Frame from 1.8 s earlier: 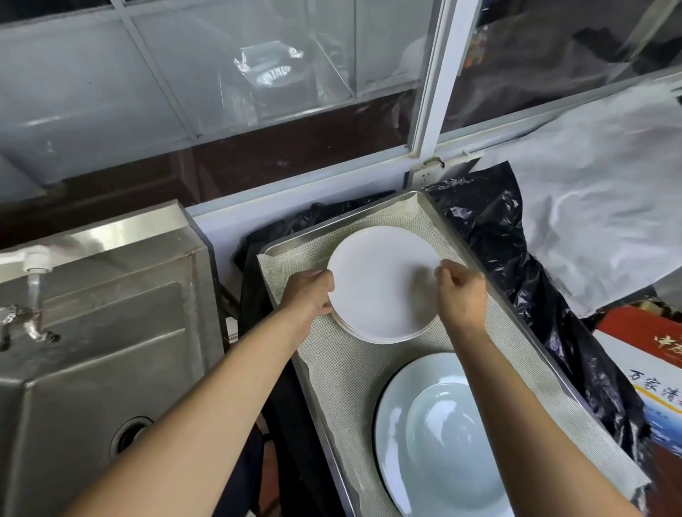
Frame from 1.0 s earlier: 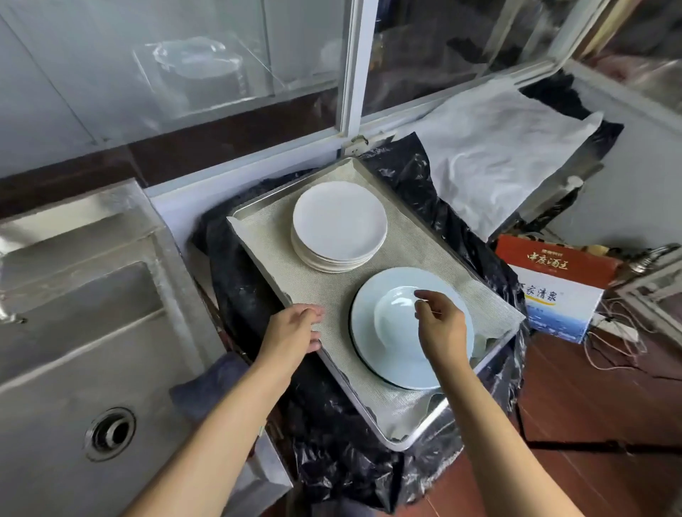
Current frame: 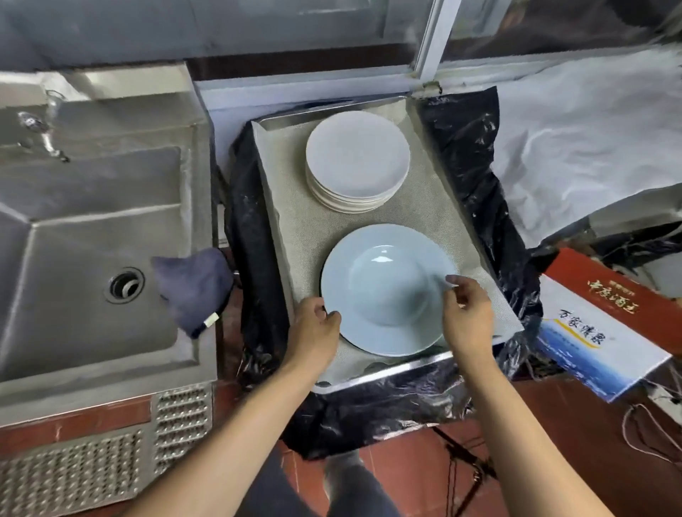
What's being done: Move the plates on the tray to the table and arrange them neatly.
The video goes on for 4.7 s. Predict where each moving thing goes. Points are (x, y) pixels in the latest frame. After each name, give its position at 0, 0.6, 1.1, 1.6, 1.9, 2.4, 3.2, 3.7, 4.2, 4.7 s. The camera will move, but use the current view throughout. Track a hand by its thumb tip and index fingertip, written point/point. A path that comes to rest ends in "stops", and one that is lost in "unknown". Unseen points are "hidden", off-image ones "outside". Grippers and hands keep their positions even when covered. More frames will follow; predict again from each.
stack of light blue deep plates: (389, 289) (386, 289) (391, 289) (304, 333) (154, 434) outside hidden hidden hidden hidden
left hand: (333, 313)/(335, 307) (351, 301)/(326, 301) (351, 294)/(321, 297) (241, 364)/(215, 358) (68, 499)/(36, 507) outside unknown
right hand: (450, 291)/(449, 279) (422, 268)/(441, 264) (425, 264)/(440, 264) (335, 286)/(361, 272) (182, 356)/(223, 328) outside unknown

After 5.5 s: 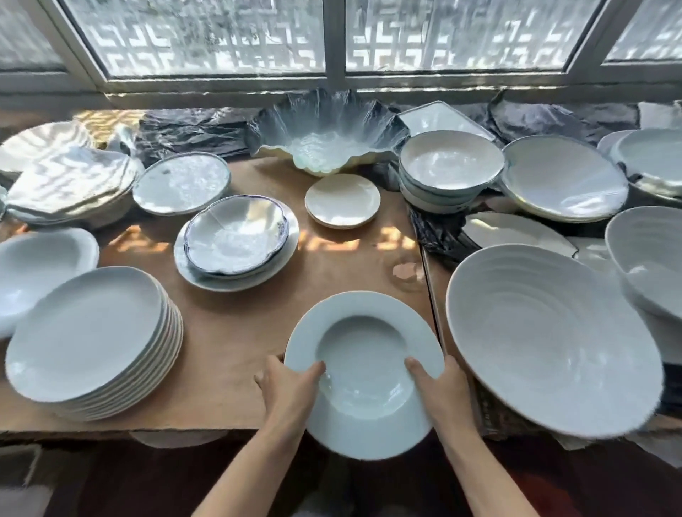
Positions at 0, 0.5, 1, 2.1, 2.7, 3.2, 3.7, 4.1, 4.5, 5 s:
stack of light blue deep plates: (364, 373) (358, 296) (370, 278) (365, 274) (365, 274) hidden hidden hidden hidden hidden
left hand: (319, 361)/(291, 356) (326, 286)/(308, 288) (338, 271)/(318, 275) (423, 273)/(434, 264) outside unknown
right hand: (408, 357)/(421, 354) (392, 280)/(410, 283) (401, 266)/(422, 272) (479, 306)/(486, 290) outside unknown

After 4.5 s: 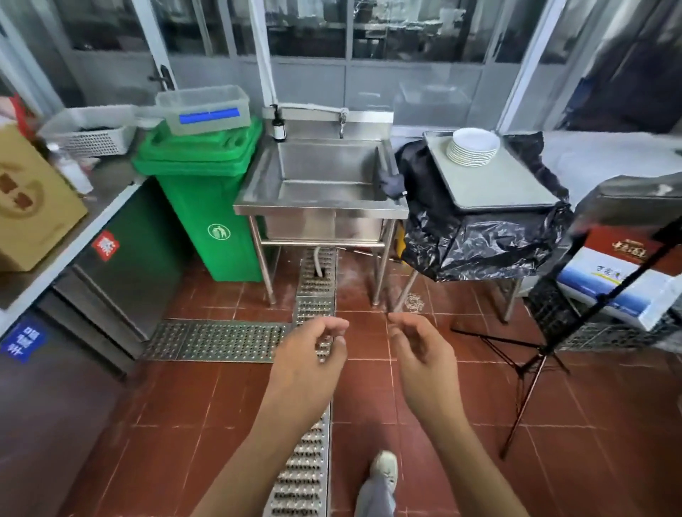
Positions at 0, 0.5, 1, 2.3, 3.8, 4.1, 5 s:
stack of white plates: (474, 146) (474, 146) (474, 146) (476, 142) (469, 137) (441, 129) (332, 182)
left hand: (346, 332)/(355, 319) (415, 206)/(422, 199) (433, 160)/(438, 155) (466, 139)/(450, 139) (456, 129)/(448, 134) (432, 119)/(421, 129) (319, 178)/(311, 195)
right hand: (395, 326)/(389, 315) (444, 212)/(441, 204) (456, 161)/(453, 155) (492, 137)/(501, 141) (478, 126)/(479, 132) (450, 116)/(451, 122) (331, 162)/(331, 171)

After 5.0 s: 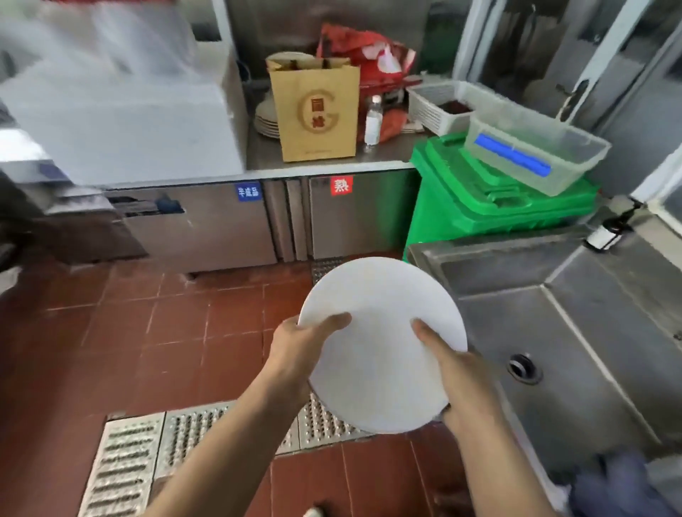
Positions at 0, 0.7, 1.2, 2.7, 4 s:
stack of white plates: (382, 344) (18, 292) outside hidden hidden
left hand: (339, 317)/(324, 320) (24, 316)/(22, 332) outside unknown
right hand: (402, 326)/(410, 336) (99, 278)/(117, 282) outside unknown

